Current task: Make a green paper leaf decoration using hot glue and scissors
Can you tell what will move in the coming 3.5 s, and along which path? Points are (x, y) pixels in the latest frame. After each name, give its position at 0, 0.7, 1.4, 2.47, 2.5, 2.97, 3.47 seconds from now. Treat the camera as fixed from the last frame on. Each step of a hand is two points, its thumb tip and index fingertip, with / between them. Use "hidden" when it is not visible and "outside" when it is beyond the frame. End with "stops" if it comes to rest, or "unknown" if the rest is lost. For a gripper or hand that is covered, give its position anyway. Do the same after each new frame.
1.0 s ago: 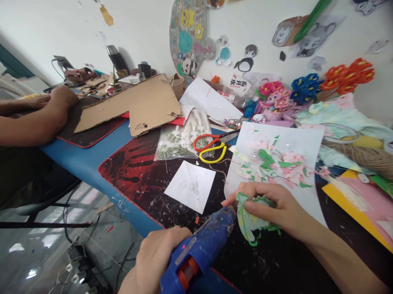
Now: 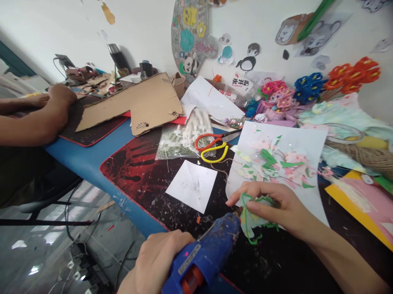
left hand: (175, 251)/(196, 250) (177, 252)/(196, 249) (177, 254)/(196, 250) (178, 258)/(195, 252) (178, 258)/(195, 252) (176, 265)/(195, 254) (180, 260)/(194, 254)

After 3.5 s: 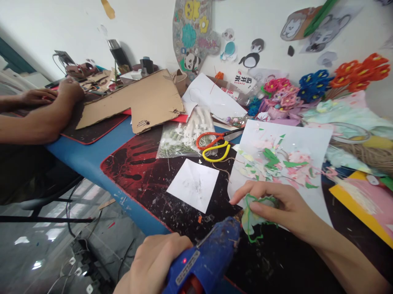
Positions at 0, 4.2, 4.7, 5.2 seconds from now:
green paper leaf decoration: (257, 215) (261, 208) (261, 208) (265, 206)
right hand: (246, 205)/(254, 215) (253, 198)/(258, 207) (251, 198)/(257, 208) (257, 195)/(259, 203)

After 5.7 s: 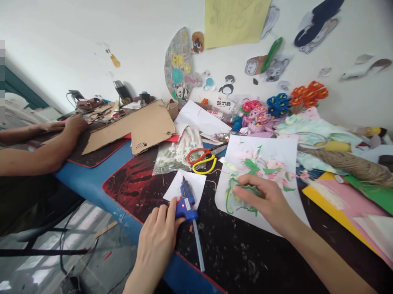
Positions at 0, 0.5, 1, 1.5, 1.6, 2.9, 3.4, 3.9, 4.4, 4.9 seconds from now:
blue hot glue gun: (185, 207) (193, 204) stops
green paper leaf decoration: (243, 198) (242, 201) (244, 205) (245, 206) (245, 206) (273, 191) (273, 192) (272, 195) stops
left hand: (183, 215)/(177, 198) (200, 206)/(206, 192) (211, 208)/(230, 194) (211, 208)/(229, 194) (212, 209)/(228, 197) (267, 177)/(265, 181) (260, 178)/(257, 180) (251, 173)/(248, 176) (253, 175)/(246, 175) (255, 177)/(246, 176)
right hand: (234, 186)/(239, 194) (234, 191)/(237, 199) (233, 198)/(235, 203) (233, 198)/(234, 203) (234, 197)/(235, 203) (273, 177)/(270, 185) (272, 181)/(272, 191) (267, 184)/(276, 196) (265, 189)/(277, 202) (262, 188)/(276, 203)

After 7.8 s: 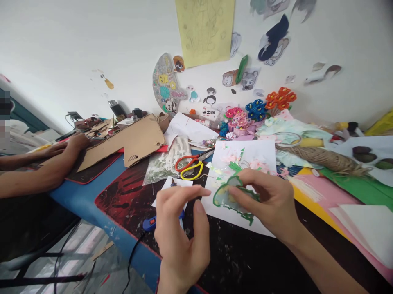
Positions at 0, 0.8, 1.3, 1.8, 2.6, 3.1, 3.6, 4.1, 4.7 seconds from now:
green paper leaf decoration: (233, 197) (234, 200) (231, 203) (231, 206) (229, 206) (229, 206) (228, 211) (229, 214) (228, 216)
left hand: (196, 203)/(199, 188) (200, 215)/(219, 213) (197, 208)/(201, 192) (215, 200)/(215, 204) (214, 200)/(216, 202) (215, 199)/(217, 201) (208, 192)/(216, 201) (216, 196)/(216, 202) (212, 196)/(214, 207)
right hand: (229, 186)/(237, 195) (228, 192)/(239, 202) (225, 191)/(239, 202) (221, 198)/(234, 208) (221, 199)/(234, 209) (222, 198)/(238, 208) (221, 203)/(236, 210) (220, 204)/(234, 212) (220, 207)/(234, 213)

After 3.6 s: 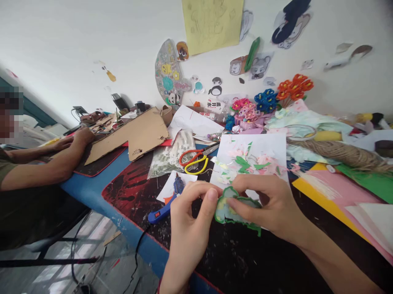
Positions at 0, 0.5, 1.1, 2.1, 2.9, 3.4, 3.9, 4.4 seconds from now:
green paper leaf decoration: (236, 207) (238, 211) (237, 213) (236, 208) (237, 205) (236, 198) stops
left hand: (216, 188)/(223, 197) (224, 192)/(224, 199) (219, 192)/(221, 203) (222, 197)/(223, 201) (221, 193)/(219, 200) (222, 202)/(222, 213) (228, 215)/(230, 212) (227, 215)/(228, 212)
right hand: (228, 199)/(245, 207) (228, 200)/(242, 209) (228, 203)/(243, 210) (223, 207)/(229, 210) (223, 209)/(223, 205) (227, 209)/(240, 210) (227, 210)/(242, 212) (227, 207)/(242, 210)

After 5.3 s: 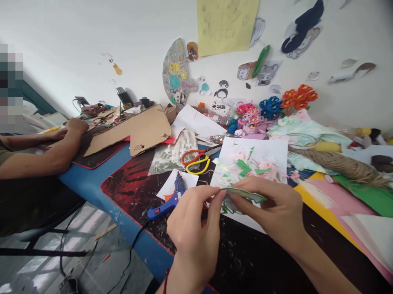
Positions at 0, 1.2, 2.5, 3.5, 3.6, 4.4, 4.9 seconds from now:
green paper leaf decoration: (239, 199) (244, 204) (244, 210) (244, 217) stops
left hand: (217, 192)/(220, 193) (225, 193)/(222, 208) (225, 193)/(221, 205) (233, 202)/(228, 208) (231, 208)/(230, 206) (225, 209)/(229, 209) (230, 201)/(230, 205)
right hand: (231, 193)/(234, 201) (234, 193)/(238, 203) (233, 195)/(235, 202) (229, 206)/(237, 217) (228, 206)/(234, 215) (227, 208)/(234, 217) (226, 207)/(233, 218)

